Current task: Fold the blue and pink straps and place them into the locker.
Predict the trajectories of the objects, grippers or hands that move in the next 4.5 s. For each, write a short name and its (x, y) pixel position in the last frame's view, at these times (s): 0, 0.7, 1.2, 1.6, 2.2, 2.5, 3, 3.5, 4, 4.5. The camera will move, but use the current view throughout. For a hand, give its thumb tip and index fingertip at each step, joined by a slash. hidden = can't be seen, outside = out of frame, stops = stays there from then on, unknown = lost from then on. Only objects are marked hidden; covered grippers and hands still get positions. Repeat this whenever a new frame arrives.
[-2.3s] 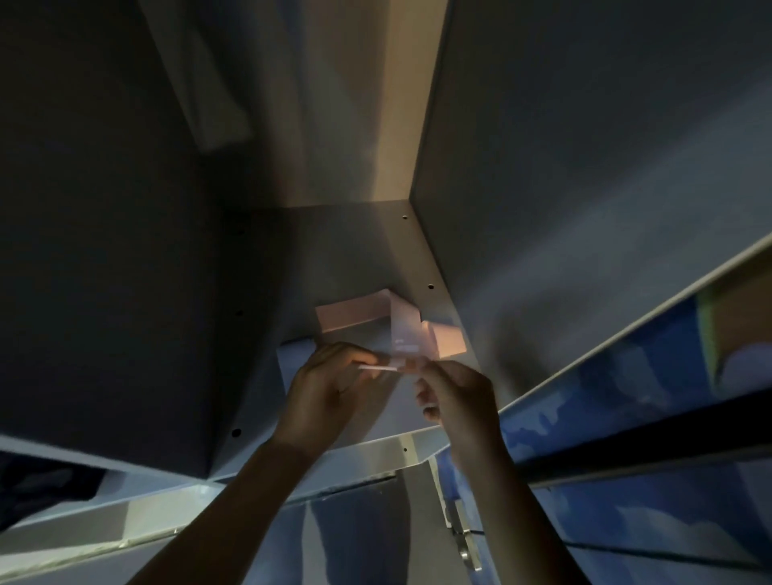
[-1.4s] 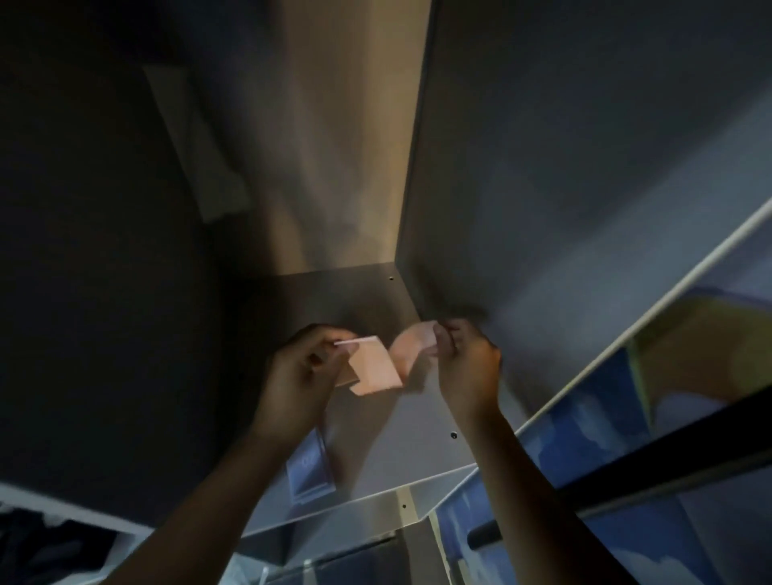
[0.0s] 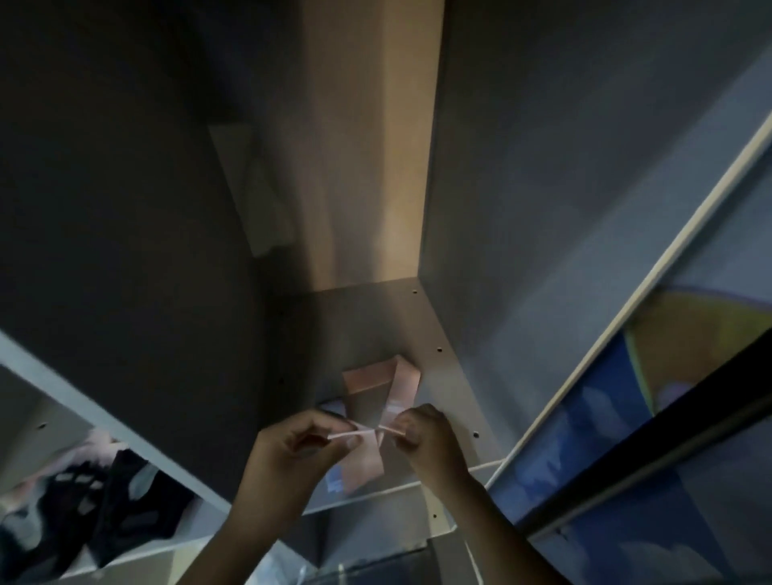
pink strap: (361, 461) (343, 406) (319, 330) (289, 498) outside outside outside outside outside outside
pink strap: (402, 388) (391, 359) (437, 362) (274, 545) hidden hidden outside outside outside outside
pink strap: (72, 458) (72, 458) (72, 458) (72, 458) (72, 458) (72, 458) (72, 458) (72, 458) (48, 481) (9, 421)
left hand: (355, 444)/(356, 436) (340, 382)/(343, 377) (343, 184)/(344, 193) (220, 307)/(253, 307) outside outside outside outside outside outside
right hand: (395, 442)/(394, 432) (422, 353)/(418, 356) (425, 219)/(418, 230) (288, 315)/(277, 297) outside outside outside (2, 472)/outside (44, 471)/(36, 477) outside

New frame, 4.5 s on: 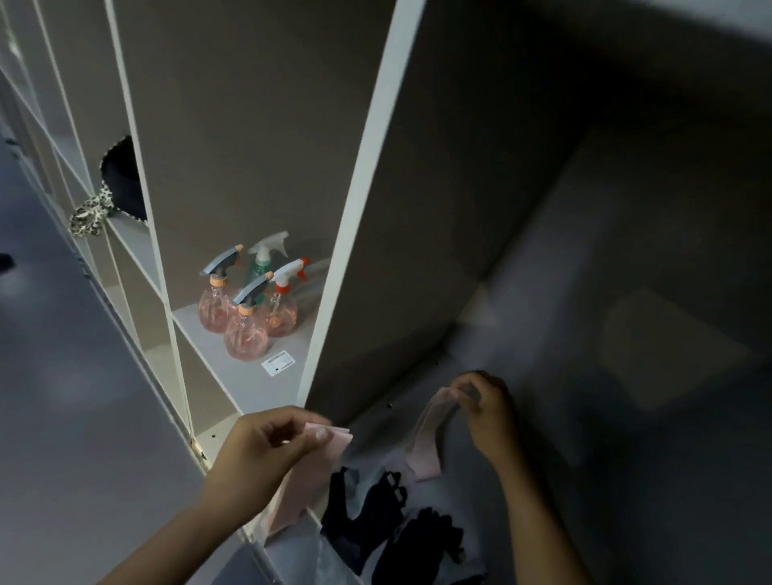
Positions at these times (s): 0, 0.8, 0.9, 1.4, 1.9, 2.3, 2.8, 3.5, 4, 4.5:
pink strap: (306, 478) (196, 437) (129, 441) hidden hidden hidden hidden hidden outside outside
pink strap: (426, 434) (322, 421) (233, 422) outside outside hidden hidden hidden hidden hidden
left hand: (329, 433)/(334, 431) (291, 229)/(312, 227) (240, 217)/(275, 217) outside unknown
right hand: (457, 393)/(453, 393) (337, 281)/(331, 249) (245, 260)/(246, 222) unknown

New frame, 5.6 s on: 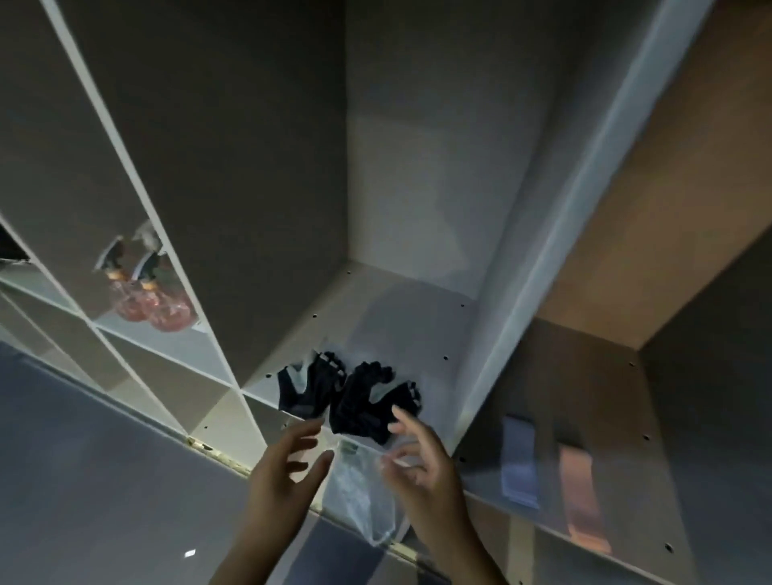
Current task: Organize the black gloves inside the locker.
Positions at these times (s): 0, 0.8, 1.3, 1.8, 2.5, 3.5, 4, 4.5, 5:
black and grey glove: (310, 386) (310, 386) (310, 386) (310, 386) (310, 386) (310, 386) (310, 386) (310, 386) (297, 374)
black and grey glove: (374, 402) (378, 409) (375, 404) (378, 401) (396, 392) (418, 333) (404, 416) (403, 406) (428, 416)
black glove: hidden (369, 371) (348, 364) (337, 354) (329, 343) (329, 343) (329, 343) (341, 366) (333, 346)
left hand: (331, 458)/(324, 428) (356, 405)/(367, 385) (329, 395)/(343, 383) (354, 391)/(345, 394) (389, 385)/(398, 394) (400, 336)/(410, 321) (371, 439)/(378, 424) (346, 395)/(356, 377) (302, 357)/(314, 344)
right hand: (377, 459)/(393, 411) (393, 401)/(399, 382) (389, 394)/(399, 388) (394, 393)/(403, 392) (384, 406)/(389, 389) (426, 338)/(427, 337) (383, 445)/(397, 439) (389, 417)/(398, 393) (352, 375)/(366, 355)

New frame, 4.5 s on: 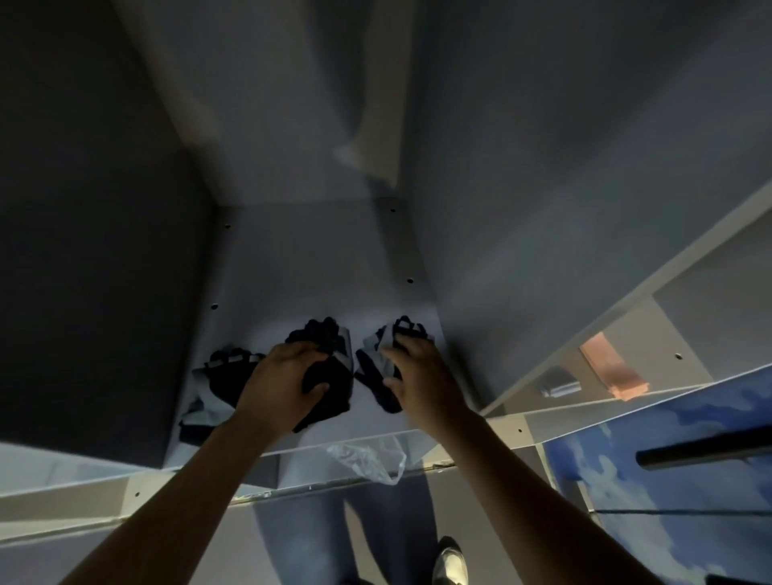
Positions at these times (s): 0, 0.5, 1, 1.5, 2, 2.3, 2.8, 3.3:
black and grey glove: (217, 392) (224, 400) (209, 396) (204, 398) (193, 394) (192, 384) (211, 381) (217, 361)
black and grey glove: (392, 359) (425, 355) (425, 355) (425, 355) (425, 355) (425, 355) (425, 355) (413, 347)
black glove: (321, 372) (300, 355) (289, 359) (280, 364) (280, 364) (280, 364) (304, 365) (319, 373)
left hand: (323, 388)/(323, 358) (235, 376)/(243, 349) (217, 408)/(212, 358) (213, 403)/(194, 347) (181, 384)/(185, 345) (218, 406)/(212, 367) (236, 399)/(219, 329) (251, 387)/(252, 348)
right hand: (388, 383)/(385, 350) (322, 363)/(326, 328) (290, 404)/(293, 364) (251, 389)/(260, 379) (262, 415)/(249, 407) (249, 412)/(246, 409) (309, 403)/(313, 366) (398, 369)/(405, 337)

